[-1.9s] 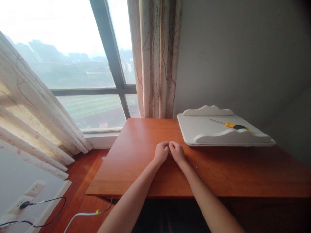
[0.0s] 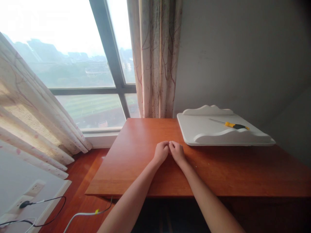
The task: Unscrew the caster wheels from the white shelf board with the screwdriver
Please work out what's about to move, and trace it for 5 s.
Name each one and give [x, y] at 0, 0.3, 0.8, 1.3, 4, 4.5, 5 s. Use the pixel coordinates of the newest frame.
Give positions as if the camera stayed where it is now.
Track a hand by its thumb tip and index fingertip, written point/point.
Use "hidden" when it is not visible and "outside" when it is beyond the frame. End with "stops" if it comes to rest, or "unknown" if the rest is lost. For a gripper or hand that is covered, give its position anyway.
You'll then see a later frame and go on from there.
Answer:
white shelf board with caster wheels: [221, 128] [221, 128] [221, 128] [221, 128] [210, 130] [189, 134] [179, 137]
yellow and black screwdriver: [232, 125] [232, 125] [232, 125] [232, 125] [222, 127] [202, 132] [193, 136]
left hand: [167, 146]/[171, 150] [168, 147]/[171, 150] [168, 147]/[171, 151] [168, 147]/[170, 151] [177, 136]/[177, 132] [151, 141]/[153, 135] [135, 146]/[136, 139]
right hand: [170, 142]/[171, 149] [170, 142]/[171, 149] [170, 142]/[171, 149] [170, 142]/[171, 150] [261, 142]/[264, 137] [239, 154]/[240, 148] [235, 162]/[233, 154]

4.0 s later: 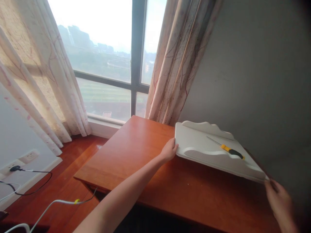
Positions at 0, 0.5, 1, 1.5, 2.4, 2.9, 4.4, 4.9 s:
white shelf board with caster wheels: [214, 150] [191, 147] [180, 147] [180, 148] [180, 148] [180, 148] [174, 152] [173, 151]
yellow and black screwdriver: [228, 150] [207, 149] [199, 149] [197, 149] [235, 173] [238, 185] [235, 187] [235, 187]
left hand: [178, 145]/[179, 141] [152, 143]/[155, 137] [136, 142]/[138, 137] [133, 142]/[136, 137] [134, 143]/[137, 137] [135, 143]/[137, 137] [124, 148]/[126, 141] [121, 148]/[124, 141]
right hand: [267, 178]/[270, 174] [239, 184]/[242, 178] [233, 191]/[233, 183] [203, 154]/[200, 148] [234, 173]/[235, 174] [231, 183]/[231, 180] [226, 193]/[222, 183] [228, 187]/[229, 179]

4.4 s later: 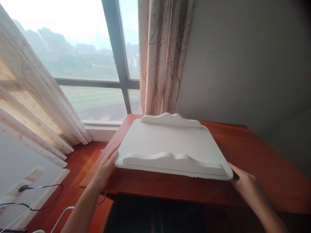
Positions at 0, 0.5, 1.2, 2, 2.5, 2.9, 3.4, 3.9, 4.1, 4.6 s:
left hand: [120, 151]/[123, 143] [118, 151]/[121, 143] [118, 151]/[121, 143] [118, 151]/[122, 143] [119, 151]/[121, 143] [118, 151]/[121, 143] [118, 151]/[121, 144] [118, 152]/[119, 146] [125, 158]/[127, 152] [128, 160]/[131, 154]
right hand: [228, 173]/[223, 164] [229, 166]/[229, 159] [229, 171]/[228, 158] [232, 171]/[226, 161] [232, 170]/[229, 161] [230, 170]/[226, 162] [229, 169]/[229, 163] [236, 166]/[233, 160] [229, 169]/[224, 163] [222, 172]/[219, 165]

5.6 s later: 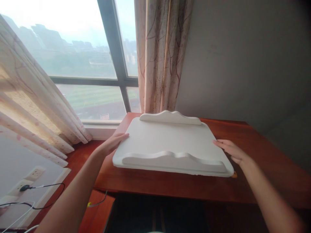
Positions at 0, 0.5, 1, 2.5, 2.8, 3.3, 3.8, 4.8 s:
white shelf board with caster wheels: [172, 142] [174, 129] [173, 139] [172, 143] stops
yellow and black screwdriver: [234, 173] [234, 173] hidden hidden hidden hidden [285, 151] [250, 155]
small metal screw: hidden hidden [217, 164] [207, 168] stops
left hand: [131, 135]/[132, 141] [125, 125]/[121, 125] [122, 128]/[124, 124] [122, 137]/[121, 129] [105, 151]/[104, 145] [122, 169]/[124, 162] [172, 190]/[176, 169] [172, 194]/[175, 169]
right hand: [212, 142]/[210, 146] [222, 132]/[220, 132] [230, 138]/[220, 131] [227, 151]/[221, 138] [233, 167]/[231, 155] unknown

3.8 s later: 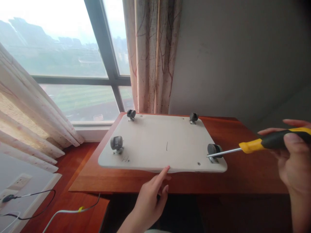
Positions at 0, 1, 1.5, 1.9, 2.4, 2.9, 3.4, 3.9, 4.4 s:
yellow and black screwdriver: [260, 144] [225, 149] [212, 146] [212, 146] [211, 147] hidden hidden hidden hidden
left hand: [165, 188]/[169, 167] [166, 191]/[168, 167] [166, 192]/[169, 167] [167, 190]/[169, 168] [171, 187]/[168, 167] [171, 181]/[169, 163] [178, 185]/[180, 163] stops
right hand: [275, 133]/[282, 121] [240, 136]/[243, 123] [233, 136]/[231, 113] unknown

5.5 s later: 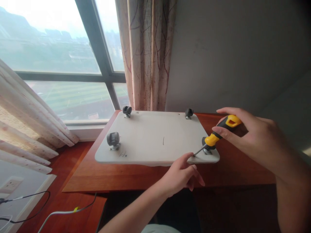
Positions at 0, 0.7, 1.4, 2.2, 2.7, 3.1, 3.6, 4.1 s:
left hand: [199, 168]/[195, 154] [197, 168]/[195, 155] [195, 166]/[195, 155] [194, 167]/[194, 155] [195, 166]/[195, 155] [196, 166]/[195, 156] [197, 165]/[199, 159] [195, 158]/[194, 159]
right hand: [217, 127]/[218, 112] [223, 128]/[216, 114] [221, 129]/[219, 114] [226, 129]/[221, 114] [224, 134]/[220, 117] [225, 129]/[224, 121] [229, 131]/[225, 120] [229, 132]/[224, 118]

